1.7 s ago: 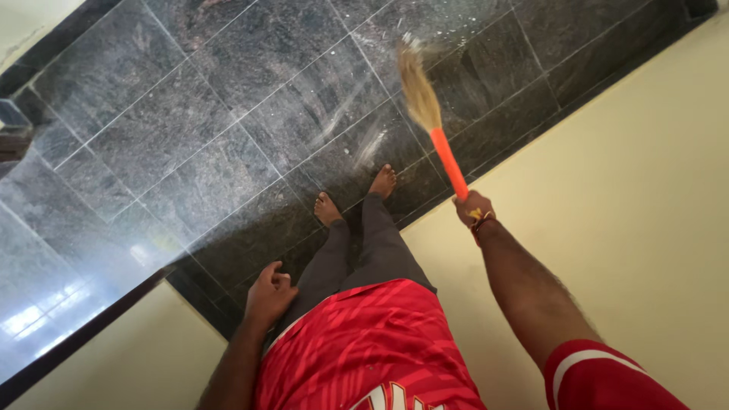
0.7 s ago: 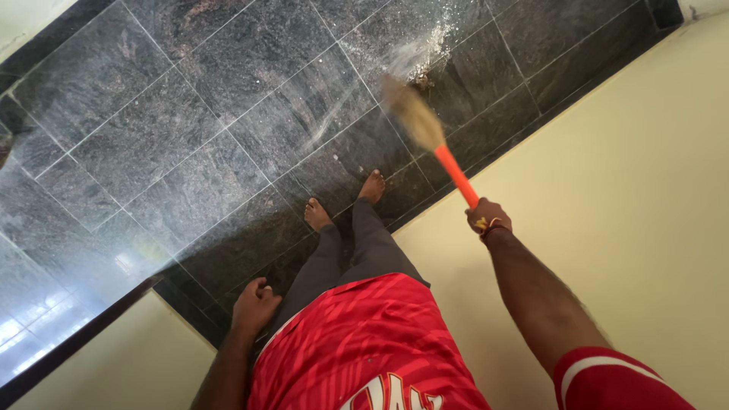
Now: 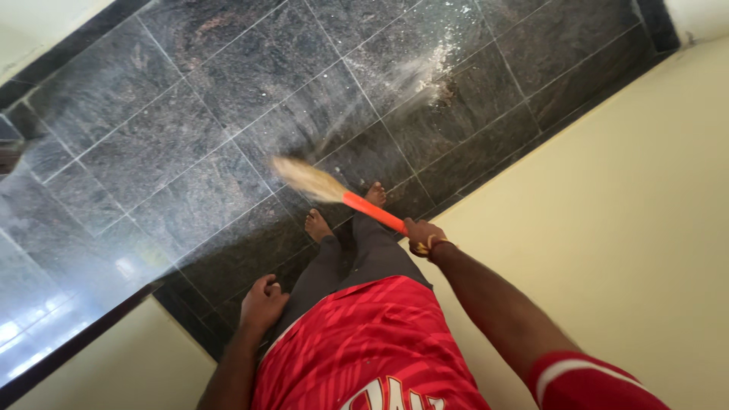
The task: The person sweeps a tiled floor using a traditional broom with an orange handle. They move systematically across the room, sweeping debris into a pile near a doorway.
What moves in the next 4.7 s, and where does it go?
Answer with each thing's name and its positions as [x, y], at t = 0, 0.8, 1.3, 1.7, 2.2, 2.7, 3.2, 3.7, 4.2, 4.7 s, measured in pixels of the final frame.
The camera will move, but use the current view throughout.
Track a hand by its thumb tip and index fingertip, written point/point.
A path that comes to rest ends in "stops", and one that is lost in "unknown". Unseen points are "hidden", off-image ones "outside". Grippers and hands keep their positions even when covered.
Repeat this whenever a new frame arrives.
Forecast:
grass broom with orange handle: [346, 198] [420, 140] [425, 158] [328, 170] [257, 232] [283, 158] [356, 140] [234, 77] [170, 193] [193, 242]
left hand: [282, 289]/[270, 278] [280, 282]/[271, 273] [276, 283]/[269, 275] [293, 199]/[303, 198] outside [197, 174]/[216, 178] outside [297, 157]/[312, 165] [225, 230]/[231, 236] [259, 269]/[256, 270]
right hand: [413, 237]/[411, 227] [443, 219]/[449, 228] [425, 249]/[428, 258] [410, 285]/[411, 287] [433, 298]/[434, 296] [414, 215]/[420, 201] [504, 155]/[511, 150] [337, 174]/[339, 163] [329, 184]/[337, 180] [431, 219]/[433, 213]

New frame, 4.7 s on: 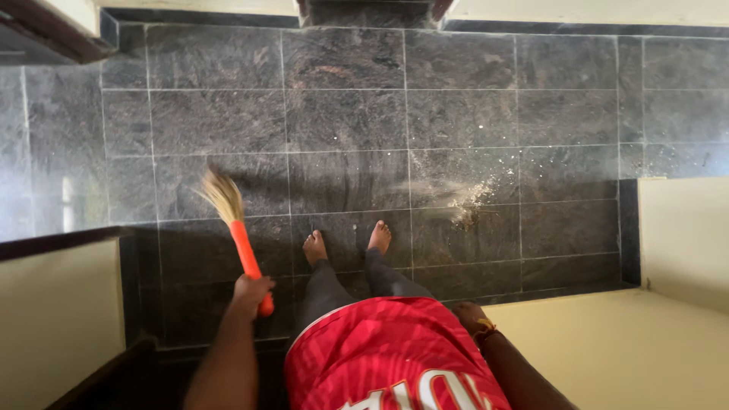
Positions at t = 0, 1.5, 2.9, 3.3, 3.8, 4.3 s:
grass broom with orange handle: [237, 225] [210, 243] [260, 241] [275, 218] [254, 270] [236, 260]
left hand: [275, 280]/[269, 279] [257, 276]/[248, 280] [270, 298]/[263, 295] [268, 312]/[257, 294] [264, 334]/[259, 329] [251, 345]/[239, 339]
right hand: [442, 318]/[444, 314] [437, 284]/[440, 279] [427, 277]/[431, 277] [428, 284]/[430, 282] [423, 294]/[426, 290] [433, 294]/[437, 291]

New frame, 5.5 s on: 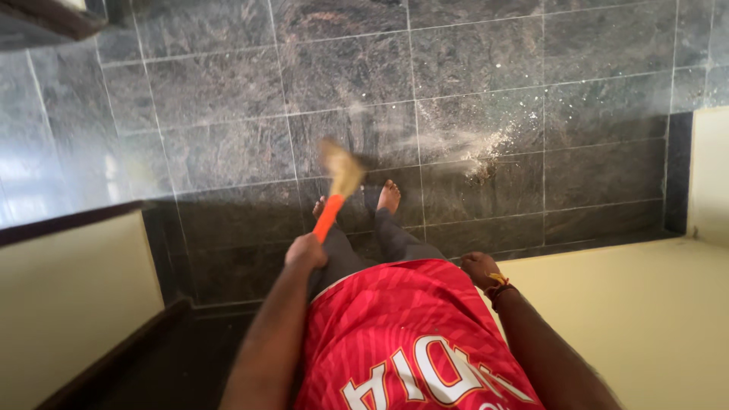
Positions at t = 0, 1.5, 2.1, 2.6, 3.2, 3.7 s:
grass broom with orange handle: [336, 197] [372, 121] [323, 172] [390, 126] [394, 154] [311, 145]
left hand: [317, 252]/[314, 247] [346, 190]/[340, 182] [320, 225]/[312, 220] [361, 201]/[352, 192] [377, 210]/[371, 205] [282, 237]/[275, 240]
right hand: [461, 260]/[458, 261] [475, 268]/[475, 265] [462, 262]/[461, 263] [477, 282]/[475, 280] [477, 296]/[474, 294] [455, 272]/[459, 271]

